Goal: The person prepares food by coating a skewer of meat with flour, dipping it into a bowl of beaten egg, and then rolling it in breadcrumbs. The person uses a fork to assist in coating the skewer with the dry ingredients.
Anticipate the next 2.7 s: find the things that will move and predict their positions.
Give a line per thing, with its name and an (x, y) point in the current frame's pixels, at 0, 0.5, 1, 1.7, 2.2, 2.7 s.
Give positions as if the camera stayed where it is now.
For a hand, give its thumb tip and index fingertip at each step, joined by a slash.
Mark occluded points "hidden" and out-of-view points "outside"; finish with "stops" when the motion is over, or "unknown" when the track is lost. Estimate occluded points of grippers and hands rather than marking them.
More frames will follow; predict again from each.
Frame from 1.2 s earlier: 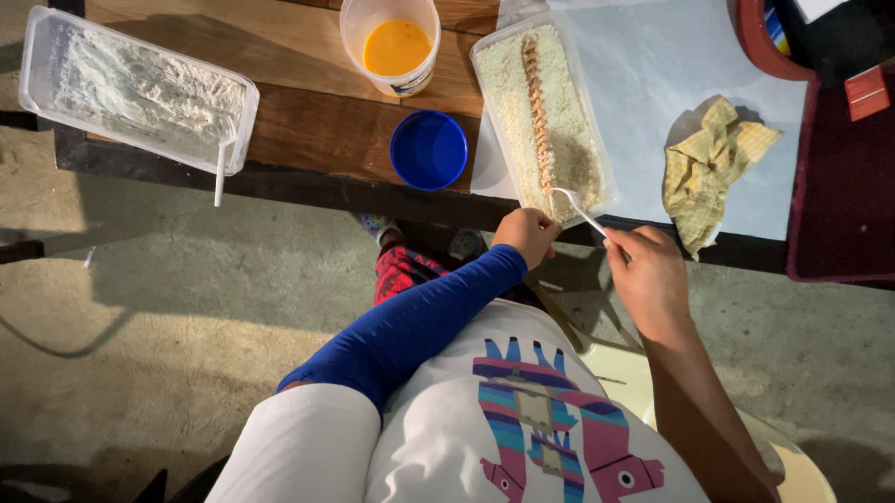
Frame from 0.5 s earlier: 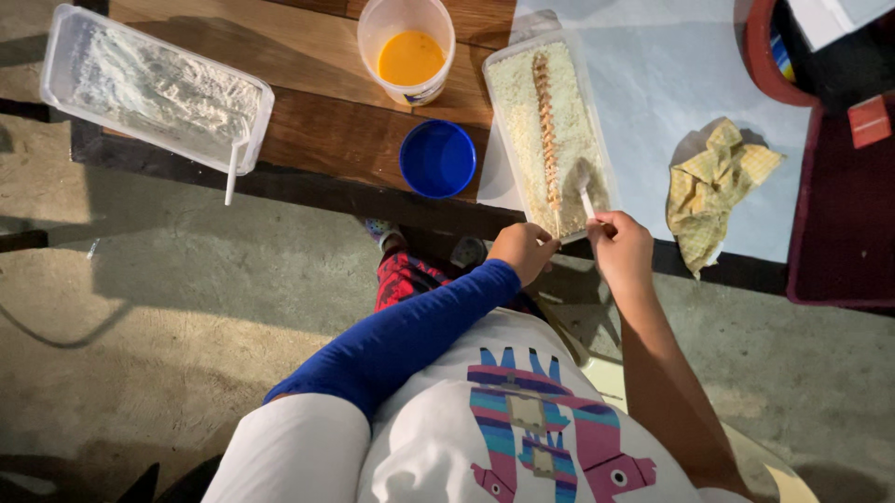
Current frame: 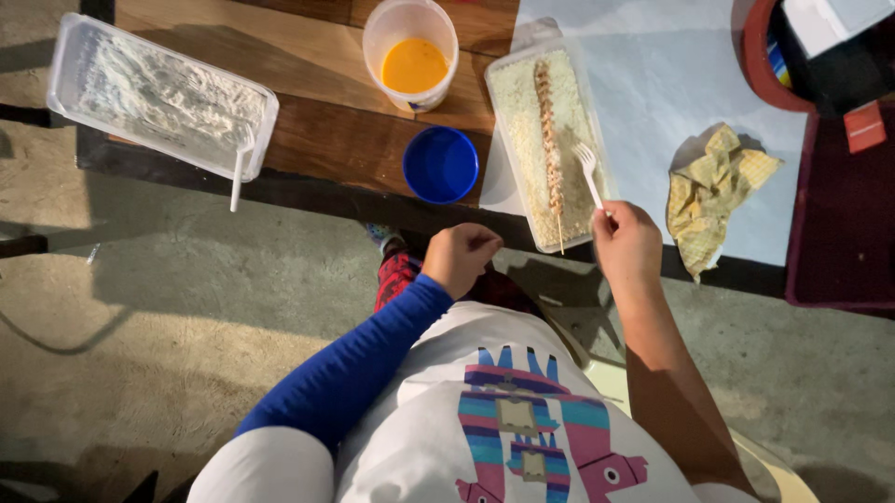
white plastic fork: (593, 183) (581, 165) (586, 156) (582, 135) (602, 203) (587, 219)
left hand: (498, 243)/(497, 242) (432, 237)/(424, 236) (418, 227)/(412, 218) (398, 233)/(396, 221) (399, 229)/(397, 217) (401, 235)/(400, 224)
right hand: (597, 212)/(604, 208) (590, 186)/(591, 183) (592, 184)/(596, 179) (590, 161)/(596, 156) (607, 222)/(613, 221) (592, 230)/(593, 235)

